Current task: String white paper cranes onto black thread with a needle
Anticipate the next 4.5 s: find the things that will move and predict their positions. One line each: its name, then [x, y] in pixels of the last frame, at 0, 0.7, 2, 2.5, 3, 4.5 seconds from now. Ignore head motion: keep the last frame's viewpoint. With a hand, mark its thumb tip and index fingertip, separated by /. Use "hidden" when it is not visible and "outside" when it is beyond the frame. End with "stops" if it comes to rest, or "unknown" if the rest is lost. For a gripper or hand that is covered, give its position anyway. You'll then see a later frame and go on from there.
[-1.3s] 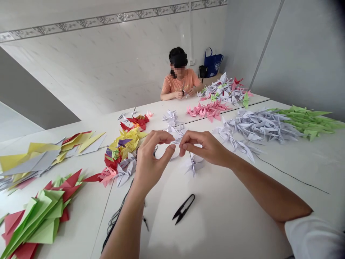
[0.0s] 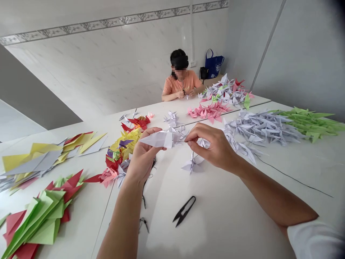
needle with black thread: [183, 142] [182, 144] [178, 148] [157, 146] [149, 150] [136, 141]
white paper crane: [162, 140] [173, 141] [174, 151] [179, 165] [178, 170] [171, 170]
left hand: [167, 145]/[163, 132] [168, 143]/[159, 129] [169, 150]/[169, 149] [151, 143]/[150, 146] [138, 134]/[136, 142] [131, 135]/[132, 142]
right hand: [190, 140]/[189, 146] [187, 143]/[185, 147] [184, 151]/[180, 136] [181, 162]/[175, 160] [185, 177]/[171, 155] [177, 177]/[169, 152]

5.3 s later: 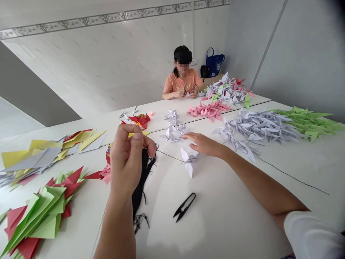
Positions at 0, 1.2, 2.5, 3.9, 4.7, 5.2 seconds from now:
needle with black thread: [144, 140] [182, 154] [201, 130] [199, 120] [190, 126] [232, 104]
white paper crane: hidden hidden [165, 134] [167, 132] [166, 134] [171, 143]
left hand: [140, 133]/[141, 139] [175, 150]/[178, 153] [165, 137]/[159, 133] [167, 133]/[165, 137] [167, 136]/[163, 132] [171, 143]/[170, 144]
right hand: [190, 146]/[179, 139] [180, 158]/[181, 159] [201, 127]/[200, 129] [197, 127]/[198, 132] [193, 130]/[193, 133] [227, 109]/[227, 116]

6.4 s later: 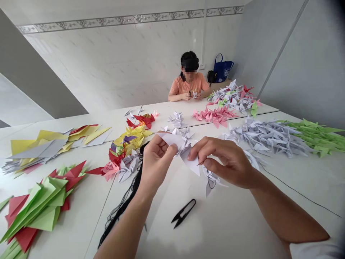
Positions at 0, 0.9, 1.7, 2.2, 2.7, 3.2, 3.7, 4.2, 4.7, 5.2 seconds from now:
needle with black thread: [189, 154] [193, 154] [216, 134] [197, 138] [195, 150] [192, 160] [214, 126] [216, 123] [206, 128] [201, 132]
white paper crane: [181, 146] [180, 147] [167, 139] [167, 140] [164, 147] [161, 149] [171, 139] [175, 140] [181, 142] hidden
white paper crane: hidden hidden hidden hidden hidden hidden [195, 134] [192, 131] hidden [187, 128]
left hand: [176, 144]/[175, 142] [177, 144]/[178, 142] [176, 144]/[176, 135] [181, 148]/[180, 131] [182, 149]/[178, 130] [183, 147]/[179, 126] [168, 140]/[168, 132] [187, 135]/[184, 136] [173, 142]/[163, 138] [169, 139]/[157, 131]
right hand: [202, 164]/[202, 170] [204, 161]/[204, 166] [216, 135]/[215, 141] [209, 142]/[207, 148] [201, 153]/[203, 159] [197, 164]/[199, 170] [217, 131]/[218, 139] [221, 130]/[220, 136] [211, 133]/[212, 140] [204, 138]/[205, 145]

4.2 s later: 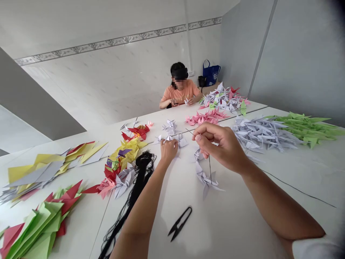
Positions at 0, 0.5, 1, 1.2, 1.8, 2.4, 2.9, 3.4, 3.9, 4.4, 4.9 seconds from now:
needle with black thread: [190, 132] [184, 137] [181, 141] [174, 150] [174, 155] [174, 154] hidden hidden hidden hidden hidden
white paper crane: [175, 141] hidden [143, 148] [126, 143] [150, 146] [149, 145] [164, 156] [162, 158] [162, 158] [162, 153] [162, 153]
left hand: [180, 142]/[177, 143] [160, 153]/[148, 151] [152, 152]/[139, 147] [156, 153]/[147, 157] [160, 147]/[155, 139] [154, 147]/[144, 138] [158, 163]/[137, 146] [157, 164]/[137, 147] [160, 162]/[154, 152] [162, 160]/[161, 159] [161, 161]/[160, 158]
right hand: [194, 139]/[196, 144] [189, 142]/[191, 149] [185, 147]/[186, 153] [180, 157]/[178, 157] [181, 160]/[179, 162] [181, 158]/[179, 162] [174, 164]/[177, 166] [174, 162]/[177, 168] [175, 163]/[179, 168] stops

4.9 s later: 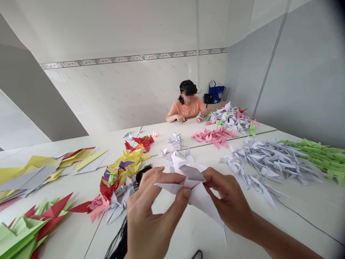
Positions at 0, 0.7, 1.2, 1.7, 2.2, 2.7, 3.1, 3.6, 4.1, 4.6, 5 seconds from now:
white paper crane: [191, 183] [192, 182] [192, 186] [195, 186] [197, 188] [199, 190] [198, 193] [198, 196] [195, 194] [199, 203] [199, 203]
left hand: [183, 189]/[184, 187] [180, 186]/[183, 187] [181, 188]/[185, 191] [181, 187]/[186, 194] [183, 187]/[188, 191] [183, 189]/[190, 193] [183, 189]/[188, 195] [184, 190]/[189, 197] [184, 187]/[187, 195] [188, 188]/[186, 191] [173, 178]/[171, 183]
right hand: [194, 189]/[202, 197] [195, 190]/[202, 196] [197, 187]/[203, 196] [200, 186]/[200, 197] [201, 186]/[198, 194] [202, 187]/[198, 193] [202, 187]/[197, 194] [203, 188]/[198, 194] [199, 192]/[197, 175] [201, 198]/[196, 181] [199, 192]/[197, 185]

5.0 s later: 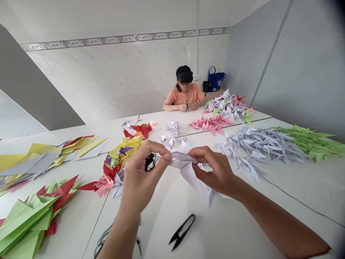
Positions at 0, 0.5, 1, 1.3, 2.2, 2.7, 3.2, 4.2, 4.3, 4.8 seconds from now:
needle with black thread: [170, 158] [117, 147] [109, 145] [98, 146] [122, 144] [122, 145] [121, 147] [113, 151] [117, 148] [170, 148]
white paper crane: hidden [183, 184] [183, 184] [183, 184] [183, 184] [183, 184] [183, 184] [193, 160] [194, 162] [186, 178]
white paper crane: hidden hidden hidden [192, 167] [195, 166] [204, 163] [201, 163] [203, 156] [203, 158] [191, 175]
white paper crane: [186, 164] [183, 171] [177, 183] [177, 183] [177, 183] [177, 183] [177, 183] [181, 161] [182, 165] [176, 186]
left hand: [168, 154]/[166, 158] [111, 140]/[109, 143] [98, 139]/[96, 143] [101, 140]/[98, 144] [121, 134]/[121, 139] [123, 135]/[121, 141] [124, 142]/[121, 144] [114, 143]/[114, 148] [118, 142]/[118, 147] [164, 150]/[165, 156]
right hand: [190, 165]/[189, 159] [186, 167]/[185, 168] [190, 165]/[180, 163] [194, 173]/[184, 163] [196, 165]/[188, 165] [206, 158]/[196, 154] [205, 163]/[198, 158] [207, 154]/[204, 155] [208, 154]/[203, 154] [186, 153]/[182, 149]

